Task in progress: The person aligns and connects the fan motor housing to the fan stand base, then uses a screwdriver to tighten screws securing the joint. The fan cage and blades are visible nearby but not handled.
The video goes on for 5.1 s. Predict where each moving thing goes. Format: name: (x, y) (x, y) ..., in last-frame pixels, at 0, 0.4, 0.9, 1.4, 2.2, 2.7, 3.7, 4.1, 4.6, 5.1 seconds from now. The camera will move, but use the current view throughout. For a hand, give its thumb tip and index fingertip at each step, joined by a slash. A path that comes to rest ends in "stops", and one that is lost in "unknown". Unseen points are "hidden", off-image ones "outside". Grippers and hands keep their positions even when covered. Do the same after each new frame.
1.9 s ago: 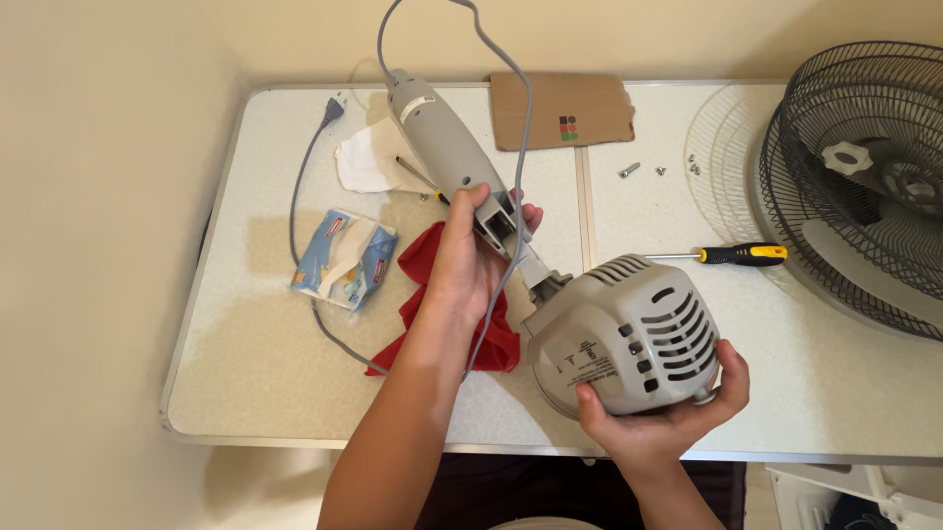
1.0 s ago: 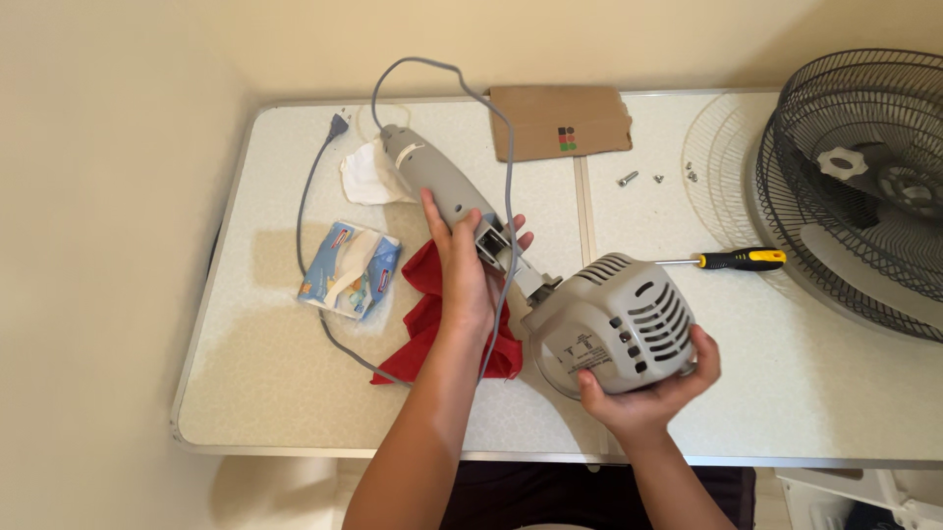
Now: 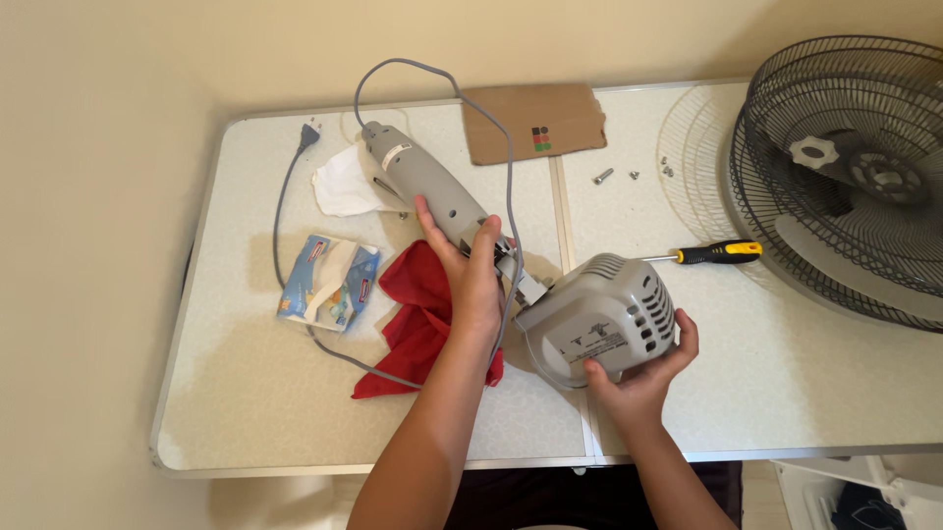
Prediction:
gray vented fan motor housing: (598, 319) (603, 314) (588, 331) (573, 326) (607, 331) (613, 337) (625, 336) stops
gray fan stand column: (433, 193) (446, 186) (457, 182) (444, 188) (444, 186) (444, 192) (444, 204) stops
gray power cord with plug: (511, 221) (528, 218) (529, 215) (514, 219) (508, 221) (509, 223) (507, 232) (508, 235) (474, 238) (424, 202)
left hand: (494, 220)/(419, 195) (511, 214)/(434, 187) (509, 218)/(439, 185) (491, 208)/(423, 182) (475, 206)/(425, 191) (471, 214)/(433, 189) (482, 273)/(462, 198) (511, 290)/(479, 220) (459, 281)/(467, 254) (414, 248)/(448, 202)
right hand: (590, 360)/(682, 313) (594, 357)/(686, 303) (621, 372)/(687, 312) (585, 369)/(628, 324) (593, 379)/(655, 342) (585, 385)/(682, 334) (596, 388)/(700, 325) (602, 389)/(699, 325) stops

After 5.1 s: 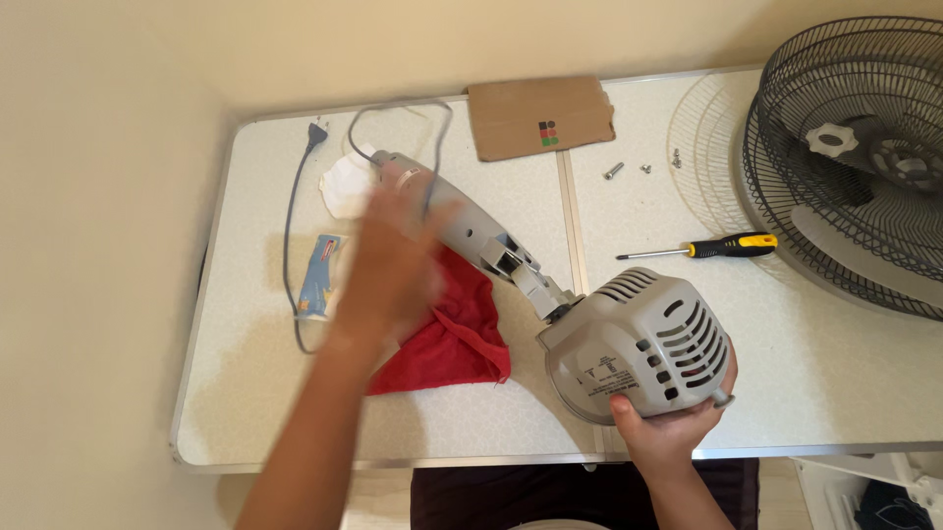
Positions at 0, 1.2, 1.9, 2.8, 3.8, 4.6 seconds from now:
gray vented fan motor housing: (637, 344) (651, 327) (654, 334) (657, 335) (658, 335) (665, 338)
gray power cord with plug: (427, 203) (426, 225) stops
left hand: (418, 250)/(450, 203) (515, 288)/(523, 236) (515, 293)/(522, 247) (531, 306)/(525, 246) (524, 297)/(536, 243) (529, 298)/(541, 251)
right hand: (616, 396)/(712, 328) (625, 367)/(722, 288) (627, 373)/(751, 297) (627, 375)/(753, 297) (625, 374)/(747, 302) (633, 376)/(753, 302)

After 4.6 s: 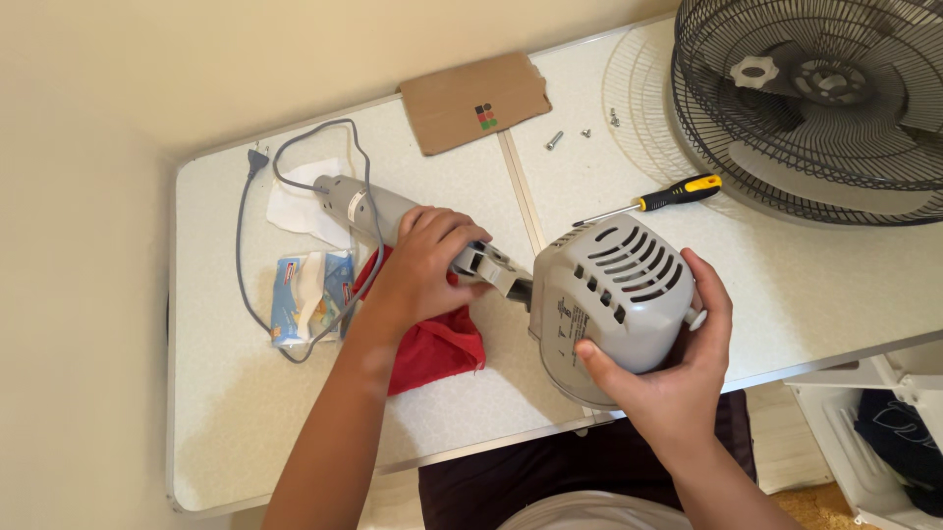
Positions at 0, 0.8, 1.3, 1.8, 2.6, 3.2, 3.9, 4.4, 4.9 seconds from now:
gray vented fan motor housing: (610, 305) (604, 301) (603, 302) (605, 296) (589, 293) (589, 298) (597, 303) (589, 287) (591, 299)
gray power cord with plug: (379, 236) (379, 236) (379, 236) (379, 236) (376, 238) (381, 227) (366, 227) stops
left hand: (484, 289)/(484, 241) (490, 300)/(494, 242) (490, 298)/(491, 248) (485, 294)/(484, 243) (497, 297)/(480, 252) (480, 291)/(481, 243) (477, 270)/(459, 232) (469, 272)/(451, 235) (472, 281)/(444, 248)
right hand: (586, 348)/(685, 254) (576, 345)/(674, 244) (571, 349)/(671, 248) (577, 346)/(682, 240) (577, 329)/(707, 246) (581, 324)/(666, 248) (568, 343)/(686, 256) (552, 343)/(667, 237) (564, 339)/(660, 242)

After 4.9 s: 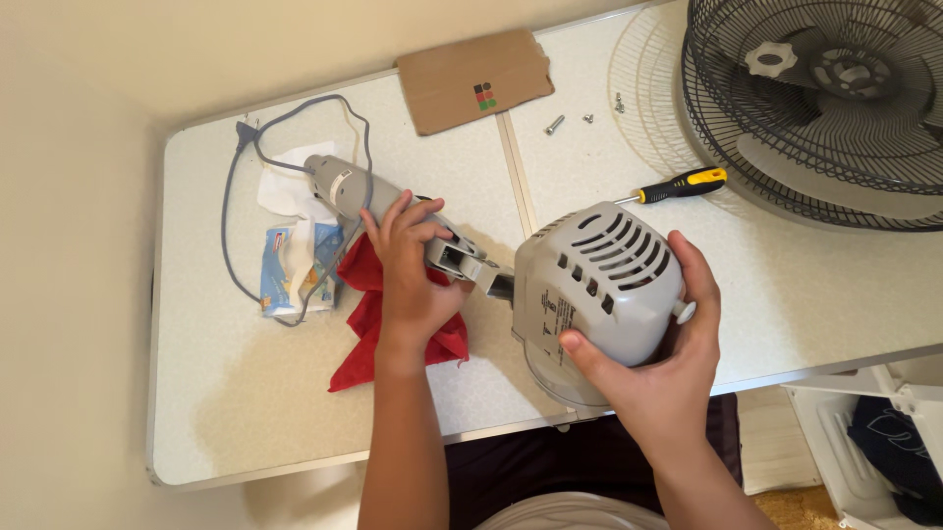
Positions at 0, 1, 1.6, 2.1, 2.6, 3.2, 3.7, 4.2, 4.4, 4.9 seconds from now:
gray vented fan motor housing: (597, 296) (601, 303) (614, 307) (616, 298) (611, 295) (614, 303) (614, 300) (613, 302) (615, 296) (607, 298)
gray power cord with plug: (367, 202) (375, 201) (384, 193) (391, 196) (401, 198) (390, 196) stops
left hand: (473, 270)/(445, 235) (480, 286)/(452, 239) (479, 281)/(457, 233) (494, 288)/(477, 236) (494, 290)/(469, 235) (485, 285)/(481, 236) (486, 284)/(485, 232) (486, 272)/(483, 225) (486, 278)/(481, 229) (484, 272)/(481, 238)
right hand: (567, 336)/(673, 239) (572, 339)/(678, 243) (573, 354)/(692, 257) (589, 329)/(693, 239) (584, 322)/(680, 237) (589, 330)/(691, 241) (583, 331)/(692, 241) (574, 342)/(696, 252) (583, 334)/(696, 241) (582, 324)/(678, 242)

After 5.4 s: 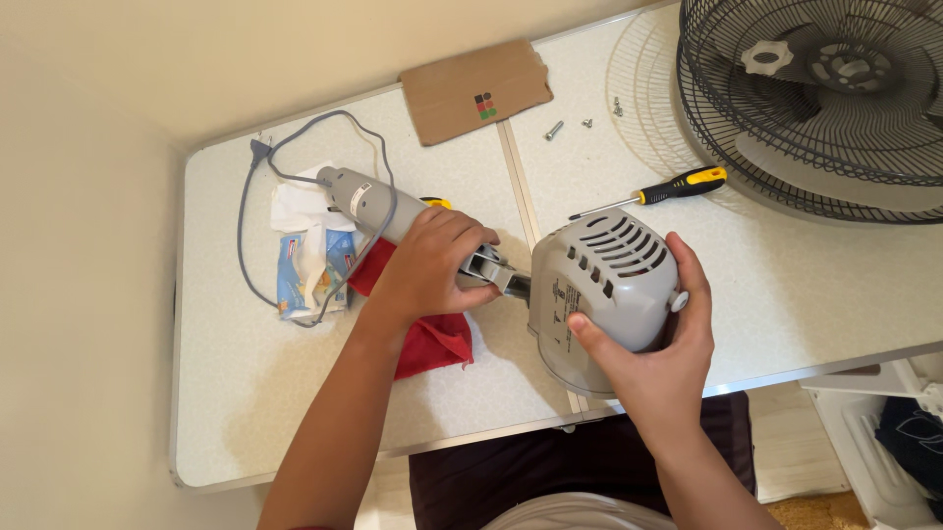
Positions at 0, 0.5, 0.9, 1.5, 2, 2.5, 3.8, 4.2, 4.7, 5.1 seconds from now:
gray vented fan motor housing: (603, 297) (601, 297) (606, 295) (611, 301) (618, 300) (613, 304) (618, 326) (604, 335) (611, 374) (611, 340)
gray fan stand column: (396, 218) (399, 215) (400, 215) (402, 213) (405, 224) (396, 223) (393, 230) (387, 240) (389, 243) (390, 235)
gray power cord with plug: (393, 205) (396, 202) (394, 200) (393, 200) (401, 209) (409, 215) (393, 209) (392, 220) (388, 214) (383, 203)
left hand: (495, 291)/(491, 246) (493, 291)/(491, 246) (496, 290)/(494, 241) (494, 282)/(491, 237) (504, 295)/(498, 248) (487, 290)/(503, 242) (494, 291)/(466, 243) (492, 305)/(457, 260) (481, 312)/(446, 276) (486, 312)/(455, 259)
right hand: (575, 321)/(670, 237) (570, 325)/(666, 240) (583, 321)/(675, 233) (579, 333)/(689, 256) (600, 323)/(689, 236) (594, 331)/(675, 252) (609, 385)/(690, 291) (591, 390)/(671, 297) (663, 358)/(642, 321) (608, 385)/(704, 294)

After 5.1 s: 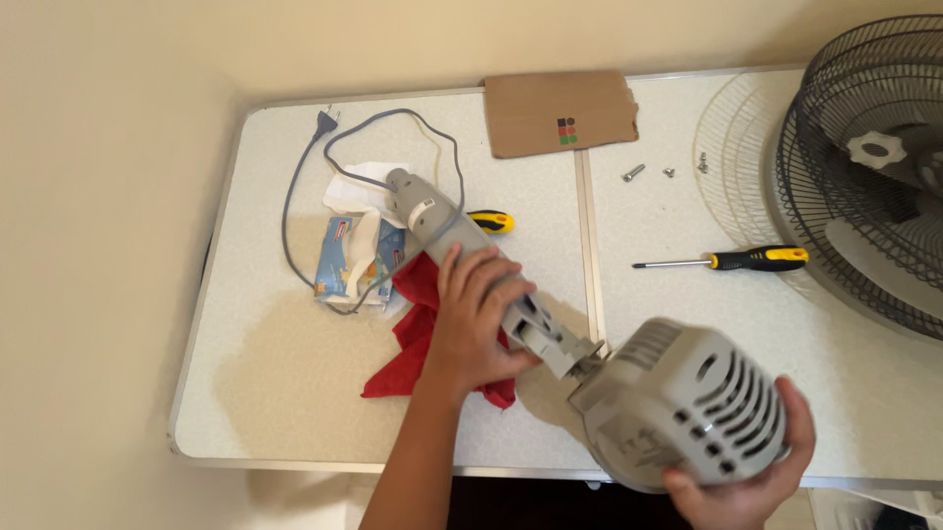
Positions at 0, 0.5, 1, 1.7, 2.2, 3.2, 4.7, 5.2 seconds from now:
gray vented fan motor housing: (679, 406) (708, 385) (696, 379) (687, 377) (719, 383) (741, 398) (736, 399) (746, 393)
gray fan stand column: (458, 246) (465, 255) (461, 256) (463, 257) (462, 253) (471, 253) (478, 253) (491, 254)
left hand: (539, 345)/(525, 286) (546, 350)/(542, 280) (554, 341)/(540, 280) (558, 355)/(546, 273) (534, 319)/(531, 265) (547, 324)/(554, 274) (553, 335)/(556, 281) (576, 351)/(567, 279)
right hand: (671, 455)/(791, 381) (698, 427)/(909, 362) (691, 432)/(858, 333) (685, 432)/(802, 337) (725, 445)/(847, 352) (709, 455)/(917, 384) (684, 441)/(833, 367) (688, 432)/(838, 354)

